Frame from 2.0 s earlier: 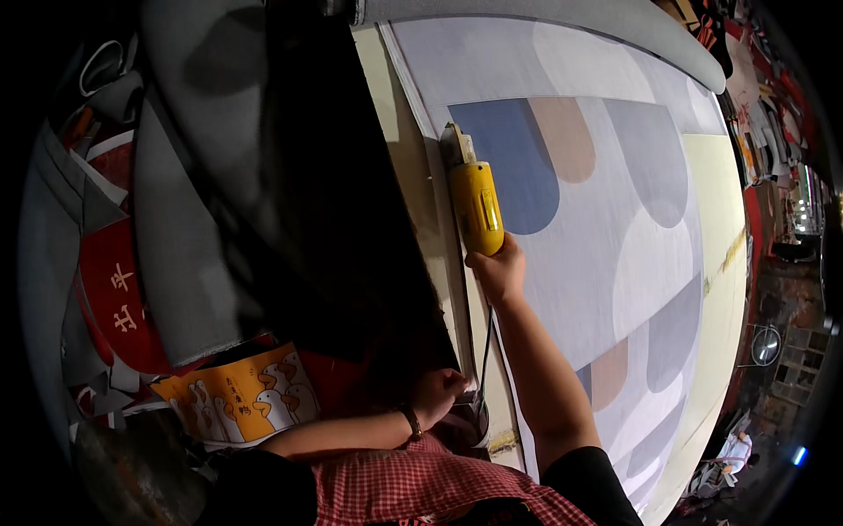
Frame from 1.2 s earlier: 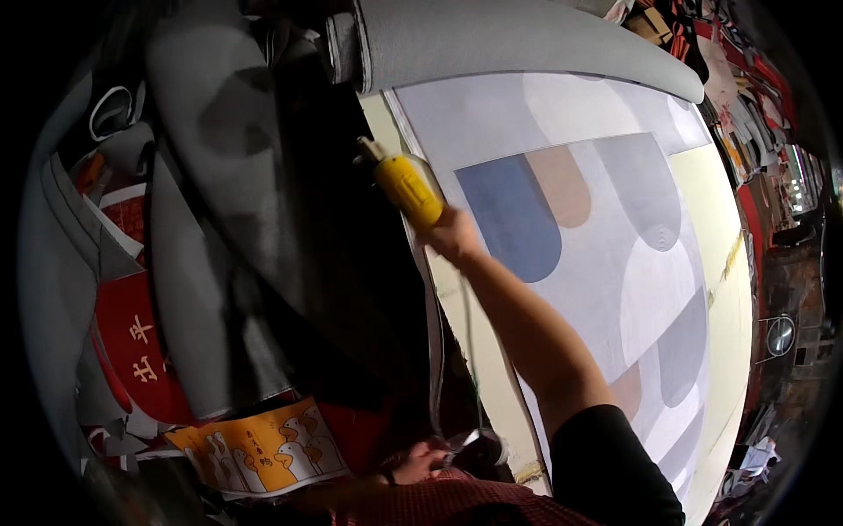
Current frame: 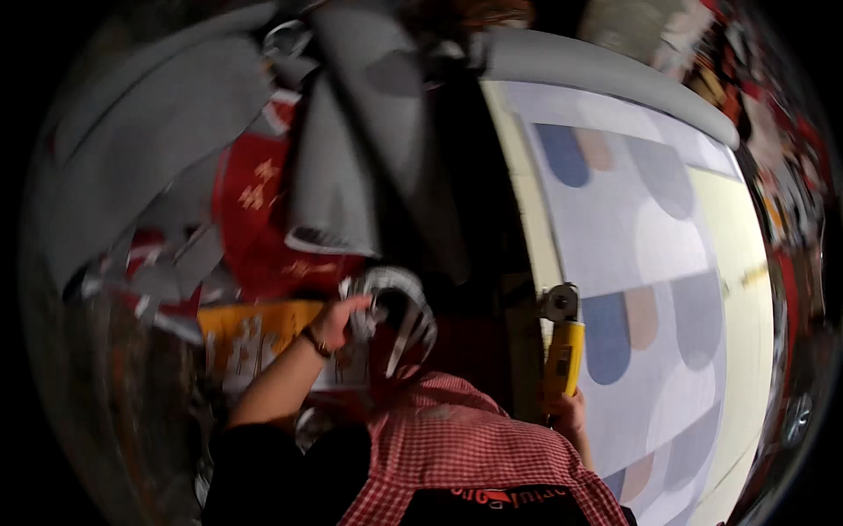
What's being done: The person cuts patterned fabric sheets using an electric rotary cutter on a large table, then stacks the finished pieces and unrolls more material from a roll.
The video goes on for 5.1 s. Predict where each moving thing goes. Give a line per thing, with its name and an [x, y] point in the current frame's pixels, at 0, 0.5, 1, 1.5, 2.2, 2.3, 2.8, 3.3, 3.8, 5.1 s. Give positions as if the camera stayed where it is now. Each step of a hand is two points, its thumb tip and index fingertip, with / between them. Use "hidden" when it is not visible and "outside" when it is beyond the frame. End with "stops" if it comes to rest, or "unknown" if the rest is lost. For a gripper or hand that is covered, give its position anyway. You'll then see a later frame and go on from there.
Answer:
yellow electric rotary cutter: [564, 348] [446, 360] [455, 342] [559, 336] [534, 343] [532, 341] [539, 329] [578, 320] [614, 312] [693, 287]
thin fabric trim strip: [406, 289] [162, 377] hidden hidden hidden hidden hidden hidden hidden hidden
left hand: [358, 299]/[371, 299] [170, 493]/[171, 486] [241, 417]/[238, 411] [434, 254]/[443, 240] [548, 254]/[576, 265] [551, 254]/[576, 267] [556, 253]/[572, 267] [591, 241]/[606, 236] [628, 238]/[634, 221] [623, 239]/[631, 221]
right hand: [557, 394]/[550, 379] [458, 399]/[450, 384] [463, 383]/[457, 368] [541, 369]/[539, 360] [504, 339]/[509, 350] [505, 336]/[511, 350] [513, 320]/[521, 336] [554, 311]/[560, 324] [595, 305]/[597, 315] [677, 284]/[677, 292]

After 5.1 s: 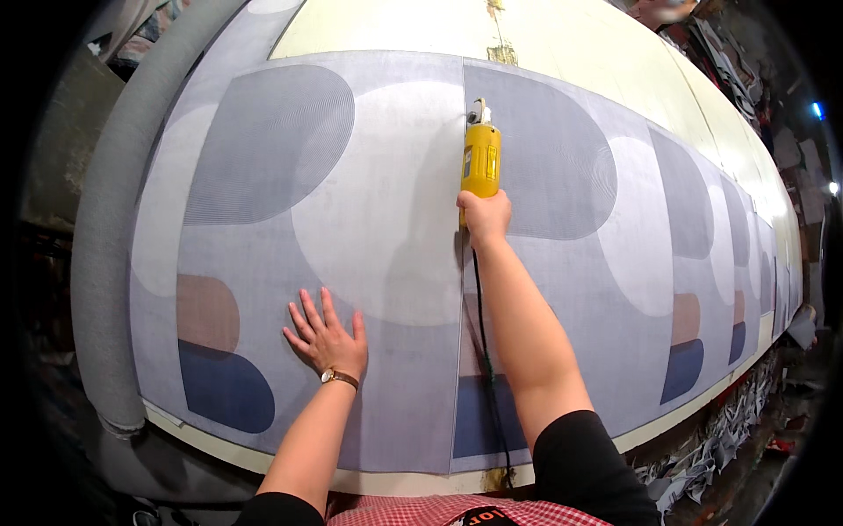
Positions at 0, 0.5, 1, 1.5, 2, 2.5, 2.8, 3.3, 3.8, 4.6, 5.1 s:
yellow electric rotary cutter: [481, 155] [478, 88] [506, 144] [589, 448] [645, 465] [651, 444] [657, 422] [669, 367] [675, 307] [670, 200] [655, 143]
left hand: [354, 317]/[322, 290] [354, 325]/[320, 296] [354, 324]/[320, 295] [396, 336]/[377, 316] [579, 396]/[567, 382] [576, 396]/[566, 383] unknown
right hand: [464, 198]/[476, 194] [463, 123]/[474, 124] [499, 179]/[487, 175] [582, 486]/[581, 469] [633, 494]/[638, 482] [643, 472]/[649, 457] [649, 452]/[654, 438] [661, 399]/[663, 389] [668, 338]/[668, 330] [663, 227]/[662, 225] [647, 165]/[647, 166]

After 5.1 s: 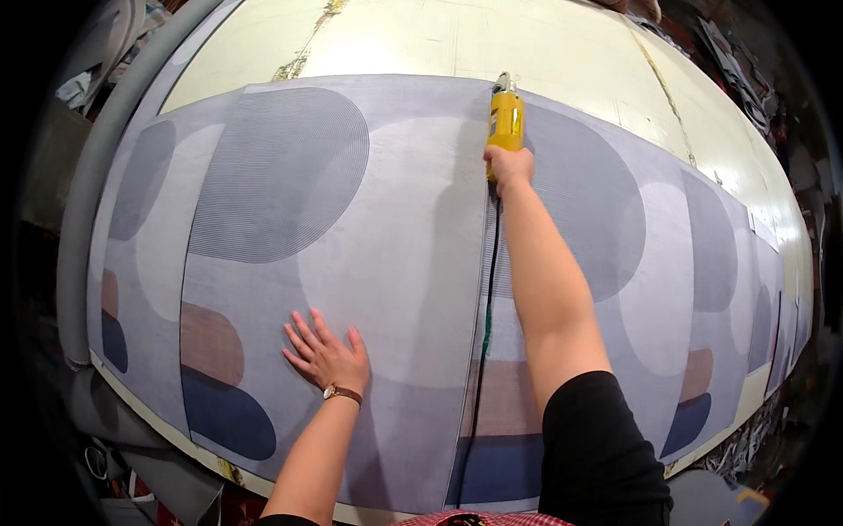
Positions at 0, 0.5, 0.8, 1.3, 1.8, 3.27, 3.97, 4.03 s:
yellow electric rotary cutter: [506, 118] [546, 206] [586, 417] [625, 502] [639, 507] [681, 392] [699, 297] [698, 289]
left hand: [348, 332]/[310, 312] [342, 329]/[308, 309] [339, 318]/[304, 301] [552, 444]/[547, 422] [586, 452]/[576, 441] [623, 368]/[610, 354] [624, 352]/[609, 341] [623, 352]/[608, 342]
right hand: [486, 153]/[498, 155] [535, 251]/[522, 236] [573, 463]/[570, 437] outside/[612, 517] outside/[634, 521] [670, 423]/[672, 411] [688, 328]/[689, 324] [688, 319]/[689, 315]

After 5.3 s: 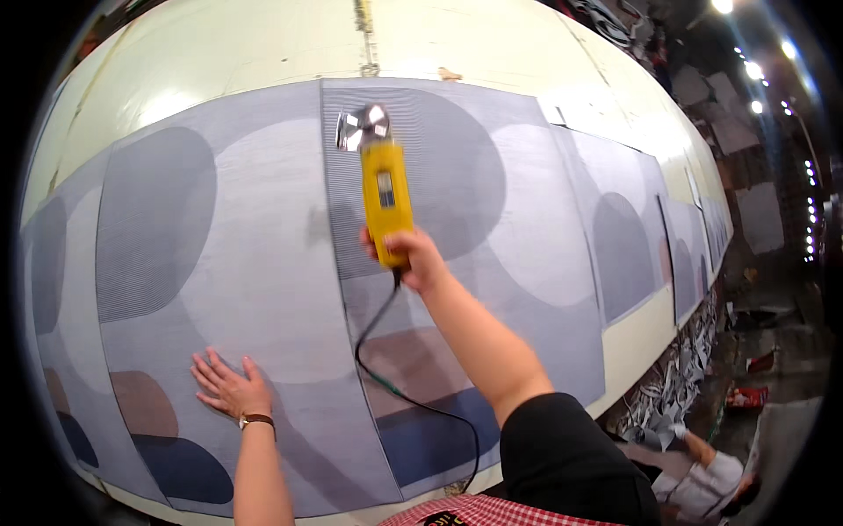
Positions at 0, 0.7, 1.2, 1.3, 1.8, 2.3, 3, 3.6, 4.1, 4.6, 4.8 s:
yellow electric rotary cutter: [385, 195] [541, 481] [547, 506] [543, 506] [575, 491] [595, 381] hidden hidden hidden hidden hidden
grey patterned fabric mat: [481, 270] [481, 270] [486, 306] [485, 294] [503, 296] [498, 293] [498, 293] [498, 293] [581, 355] [590, 382] [614, 425]
left hand: [244, 361]/[210, 348] [354, 407]/[348, 392] [449, 448]/[465, 429] [445, 440]/[464, 419] [534, 403]/[529, 383] [553, 409]/[560, 383] [567, 419]/[566, 394] [558, 409]/[559, 395] [506, 497]/[503, 478] [521, 484]/[520, 472] [526, 519]/[520, 512]
right hand: [387, 220]/[375, 207] [532, 518]/[529, 497] outside/[535, 517] outside/[533, 521] [568, 511]/[566, 501] [591, 388]/[587, 386] [586, 360]/[581, 359] [593, 362]/[584, 354] [664, 396]/[653, 388] [634, 408]/[636, 405] [645, 455]/[643, 451]

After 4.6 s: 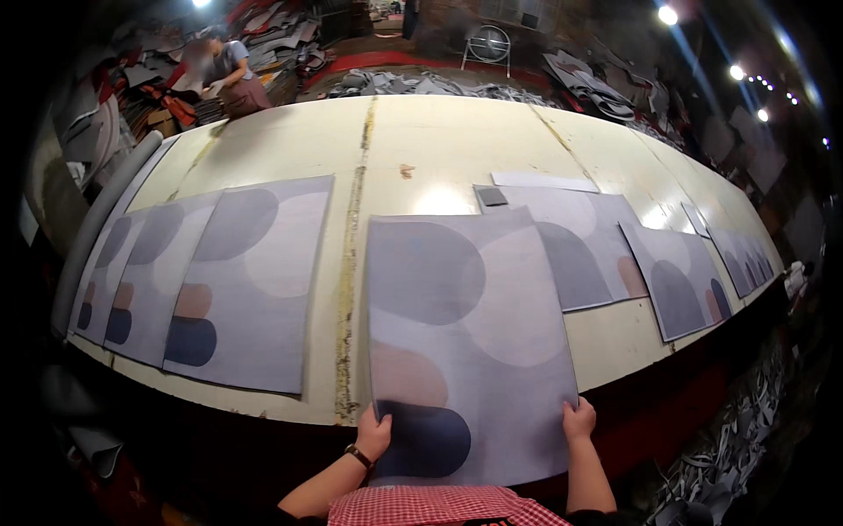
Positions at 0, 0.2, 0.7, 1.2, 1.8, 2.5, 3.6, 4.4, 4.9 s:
grey patterned fabric mat: [108, 279] [108, 279] [108, 279] [174, 296] [178, 313] [238, 319] [282, 263] [369, 134] [369, 134]
grey patterned fabric mat: [468, 342] [441, 335] [253, 296] [249, 298] [191, 252] [191, 252] hidden hidden hidden
left hand: [388, 416]/[389, 403] [352, 403]/[350, 393] [166, 371]/[161, 357] [164, 353]/[157, 353] [126, 335]/[135, 331] [130, 358]/[132, 357] [128, 266]/[124, 260] [331, 372]/[331, 361] [470, 371]/[462, 357]
right hand: [563, 404]/[569, 403] [533, 419]/[534, 417] [395, 387]/[396, 378] [316, 351]/[330, 343] [177, 286]/[178, 296] [203, 309]/[204, 298] [187, 268]/[196, 266] [429, 513]/[437, 511] outside

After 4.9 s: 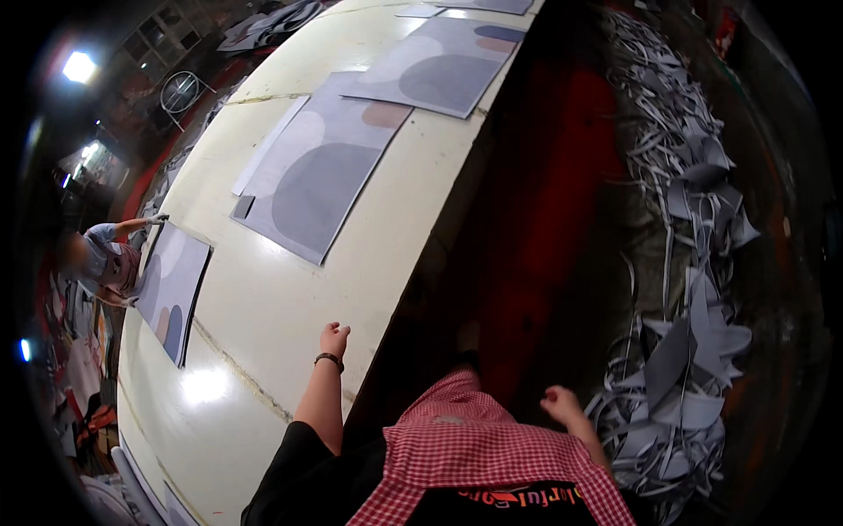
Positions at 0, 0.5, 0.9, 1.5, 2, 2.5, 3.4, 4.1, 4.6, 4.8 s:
grey patterned fabric mat: [320, 168] [325, 161] [325, 121] [408, 92] [415, 41] [452, 66] [456, 57] [511, 5] outside outside
grey patterned fabric mat: [441, 66] [441, 66] [441, 66] [441, 66] [441, 66] [441, 66] [511, 66] outside hidden hidden
left hand: [346, 328]/[337, 325] [307, 264]/[313, 270] [252, 217]/[252, 216] [356, 63]/[340, 72] [412, 91]/[403, 100] [427, 131]/[421, 141] [420, 134]/[413, 143] [486, 21]/[482, 24] outside outside
right hand: [541, 402]/[547, 391] [606, 318]/[611, 318] [484, 144]/[482, 167] [461, 108]/[441, 105] [489, 5]/outside [507, 53]/[510, 58] [502, 42]/[503, 45] outside outside outside

